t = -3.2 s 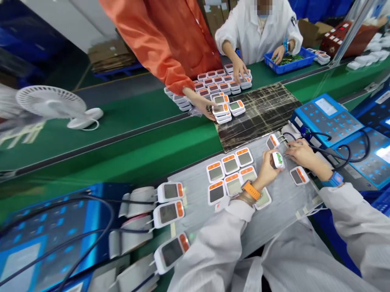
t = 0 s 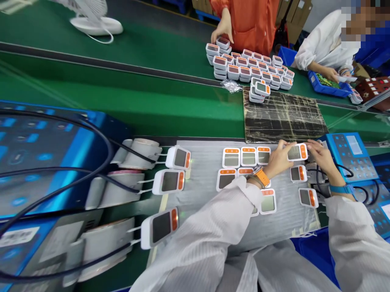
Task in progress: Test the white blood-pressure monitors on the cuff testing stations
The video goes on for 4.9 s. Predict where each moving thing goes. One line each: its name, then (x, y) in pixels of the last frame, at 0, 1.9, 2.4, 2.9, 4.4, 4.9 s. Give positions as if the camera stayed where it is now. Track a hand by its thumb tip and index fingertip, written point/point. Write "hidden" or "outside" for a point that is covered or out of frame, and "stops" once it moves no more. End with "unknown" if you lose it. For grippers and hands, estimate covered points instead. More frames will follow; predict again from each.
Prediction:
white and orange blood-pressure monitor: (297, 152) (273, 96) (273, 96) (273, 96) hidden hidden
white and orange blood-pressure monitor: (308, 197) (308, 197) (314, 197) (319, 204) hidden (272, 95)
left hand: (292, 162)/(296, 143) (285, 166)/(288, 162) (305, 206)/(313, 190) (311, 213)/(320, 194) (281, 188)/(282, 177) (272, 176)/(269, 169)
right hand: (307, 147)/(301, 147) (309, 159)/(304, 150) (318, 205)/(313, 192) (321, 204)/(314, 198) unknown

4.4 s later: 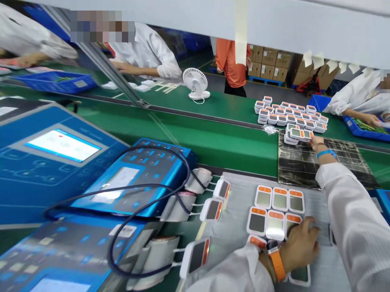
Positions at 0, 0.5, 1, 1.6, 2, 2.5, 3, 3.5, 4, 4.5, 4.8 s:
white and orange blood-pressure monitor: (296, 201) (296, 201) (307, 203) (329, 207) (330, 206) (332, 207) (331, 207) (333, 207) (337, 209) stops
white and orange blood-pressure monitor: (280, 200) (280, 200) (280, 200) (280, 200) (280, 200) (280, 200) (280, 200) (280, 200) (283, 197) (350, 250) (358, 278)
left hand: (318, 247)/(319, 232) (307, 227)/(303, 217) (313, 212)/(303, 192) (330, 219)/(329, 200) (330, 219)/(330, 200) (332, 218)/(333, 200) (331, 218)/(331, 200) (333, 216)/(335, 199) (289, 202)/(282, 191) (339, 257)/(355, 240) (347, 289)/(361, 268)

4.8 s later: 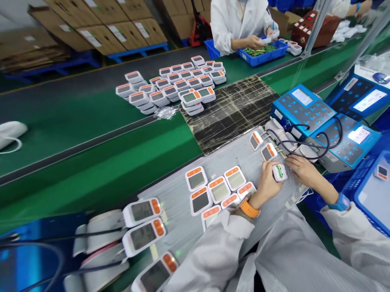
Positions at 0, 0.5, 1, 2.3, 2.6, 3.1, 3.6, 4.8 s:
white and orange blood-pressure monitor: (279, 172) (280, 171) (281, 170) (284, 170) (286, 169) (285, 167) (281, 173) (284, 170)
white and orange blood-pressure monitor: (141, 211) (141, 211) (141, 211) (141, 211) (141, 211) (141, 211) (141, 211) (172, 157)
left hand: (280, 182)/(280, 165) (281, 180)/(279, 164) (281, 179)/(281, 163) (286, 176)/(283, 160) (292, 177)/(285, 160) (226, 224)/(225, 220) outside (135, 225)/(137, 215)
right hand: (292, 169)/(284, 164) (286, 163)/(283, 165) (287, 163)/(285, 165) (291, 169)/(287, 171) (292, 167)/(288, 157) (287, 162)/(292, 156) (280, 168)/(285, 154) (175, 158)/(176, 149)

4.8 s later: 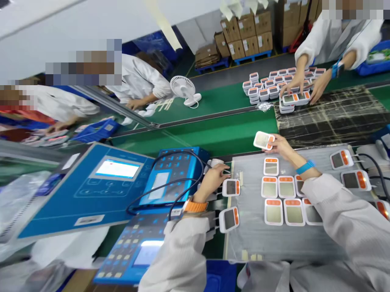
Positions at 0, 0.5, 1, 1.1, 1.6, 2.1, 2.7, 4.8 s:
white and orange blood-pressure monitor: (264, 140) (283, 116) (300, 94) stops
left hand: (229, 175)/(230, 169) (226, 173)/(229, 168) (225, 174)/(229, 168) (225, 175)/(229, 168) (225, 174)/(228, 173) (227, 199)/(228, 177) (222, 191)/(226, 183) (225, 187)/(228, 187)

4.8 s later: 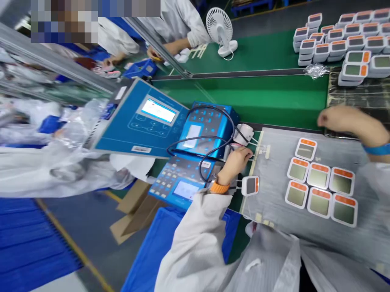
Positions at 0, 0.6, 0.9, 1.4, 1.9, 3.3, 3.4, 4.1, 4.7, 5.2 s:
white and orange blood-pressure monitor: (250, 186) (250, 186) (250, 186) (250, 186) (250, 186) (250, 186) (250, 186) (250, 187) (352, 141) outside
white and orange blood-pressure monitor: (306, 149) (305, 147) (267, 141) (264, 140) (263, 142) (257, 140) (260, 140) stops
left hand: (250, 154)/(252, 156) (256, 140)/(260, 142) (258, 137)/(259, 138) (258, 137)/(258, 138) (258, 137)/(258, 138) (257, 151)/(257, 132) (257, 151)/(257, 132) (239, 185)/(242, 188) (244, 180)/(246, 180) (248, 181)/(247, 177)
right hand: (323, 123)/(322, 122) (300, 155)/(306, 147) (267, 133)/(265, 137) (264, 132)/(260, 140) (263, 133)/(260, 142) (253, 141)/(259, 137) (254, 148)/(260, 137) (253, 197)/(249, 180) (344, 142)/(348, 138) unknown

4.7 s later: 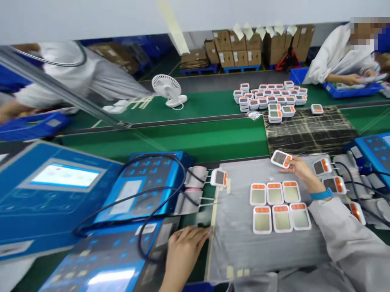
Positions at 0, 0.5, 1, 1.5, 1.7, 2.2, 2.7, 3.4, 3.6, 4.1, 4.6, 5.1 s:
white and orange blood-pressure monitor: (282, 159) (310, 106) hidden hidden hidden hidden hidden hidden hidden hidden hidden hidden
white and orange blood-pressure monitor: (258, 194) (258, 194) (259, 194) (221, 198) (220, 198) (217, 199) (218, 199) (215, 203) (215, 205) (219, 201) (217, 203) (217, 203)
white and orange blood-pressure monitor: (262, 220) (262, 220) (262, 220) (262, 220) (262, 220) (262, 220) (262, 220) (262, 220) (262, 220) (262, 220) (254, 220) (214, 240)
left hand: (207, 230)/(211, 228) (211, 228)/(210, 224) (203, 200)/(211, 197) (214, 196)/(214, 196) (214, 195)/(214, 196) (209, 200)/(212, 198) (213, 203)/(215, 204) (211, 212)/(213, 195) (213, 218)/(214, 196) (212, 212)/(217, 192) (210, 234)/(212, 236) (207, 236)/(209, 238)

